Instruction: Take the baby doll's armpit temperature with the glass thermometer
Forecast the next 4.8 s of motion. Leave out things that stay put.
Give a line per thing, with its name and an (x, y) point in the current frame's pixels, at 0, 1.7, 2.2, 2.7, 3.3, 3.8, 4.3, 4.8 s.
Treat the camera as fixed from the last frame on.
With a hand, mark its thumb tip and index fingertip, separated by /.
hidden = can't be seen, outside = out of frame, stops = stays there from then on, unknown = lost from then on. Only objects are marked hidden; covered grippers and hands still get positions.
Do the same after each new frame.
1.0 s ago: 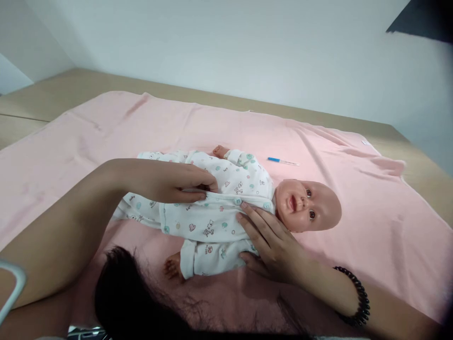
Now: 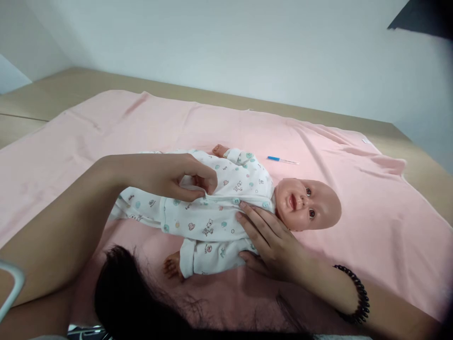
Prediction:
right hand: (240, 254)/(238, 217) (240, 254)/(238, 218) (239, 254)/(242, 213) (239, 253)/(244, 216) (245, 254)/(237, 235) (245, 253)/(238, 237) (242, 259)/(233, 232) (237, 262)/(230, 229)

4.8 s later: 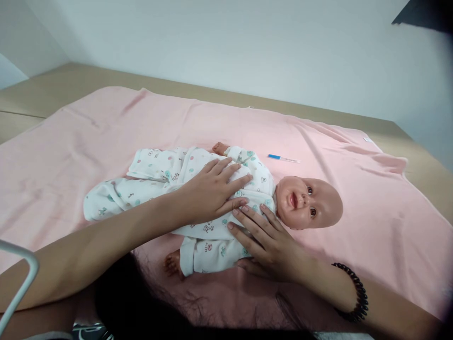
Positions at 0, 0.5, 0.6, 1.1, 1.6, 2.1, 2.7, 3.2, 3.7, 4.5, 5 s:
left hand: (245, 202)/(250, 178) (222, 222)/(239, 161) (219, 225)/(237, 166) (220, 220)/(237, 172) (220, 218)/(235, 176) (238, 216)/(243, 179) (236, 206)/(238, 187) (234, 200)/(232, 176) (230, 197)/(229, 189) (227, 192)/(231, 191) (224, 219)/(223, 221)
right hand: (237, 260)/(230, 227) (240, 263)/(232, 232) (240, 263)/(231, 232) (239, 260)/(230, 231) (238, 259)/(230, 230) (243, 259)/(237, 236) (256, 258)/(245, 251) stops

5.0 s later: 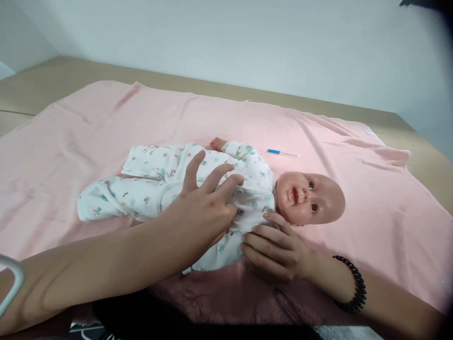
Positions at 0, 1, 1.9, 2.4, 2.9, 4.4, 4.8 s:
left hand: (222, 217)/(221, 219) (213, 251)/(194, 249) (228, 271)/(208, 273) (223, 209)/(232, 208) (254, 226)/(270, 215) (266, 242)/(268, 219) (266, 261)/(265, 215)
right hand: (256, 253)/(245, 251) (247, 264)/(240, 246) (256, 244)/(239, 237) (257, 243)/(250, 227) (264, 234)/(257, 231) (277, 248)/(265, 205) (278, 249)/(301, 225)

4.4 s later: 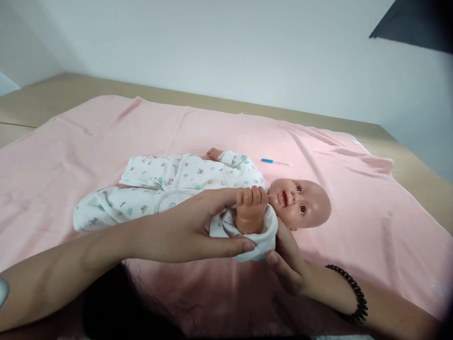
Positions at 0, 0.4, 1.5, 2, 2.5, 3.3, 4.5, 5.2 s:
left hand: (257, 246)/(259, 225) (257, 264)/(257, 222) (256, 219)/(251, 235) (252, 209)/(263, 219) (238, 206)/(232, 195) (268, 225)/(258, 226) (258, 211)/(248, 220) (256, 222)/(270, 216)
right hand: (269, 253)/(256, 212) (270, 255)/(288, 230) (264, 235)/(266, 240) (292, 214)/(283, 206) (312, 205)/(298, 185) (293, 237)/(298, 262) (290, 232)/(284, 242) (280, 229)/(275, 215)

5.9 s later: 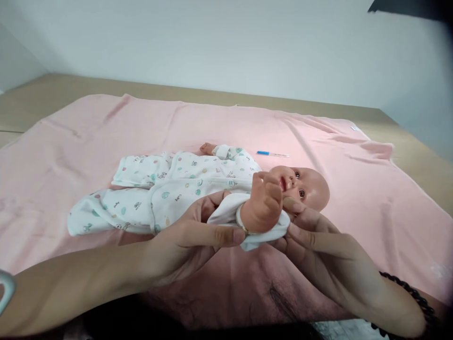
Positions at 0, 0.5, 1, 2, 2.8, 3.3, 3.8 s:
left hand: (253, 237)/(252, 212) (254, 229)/(260, 220) (250, 238)/(254, 180) (229, 217)/(234, 226) (223, 228)/(232, 224) (228, 273)/(274, 264) (234, 268)/(275, 260)

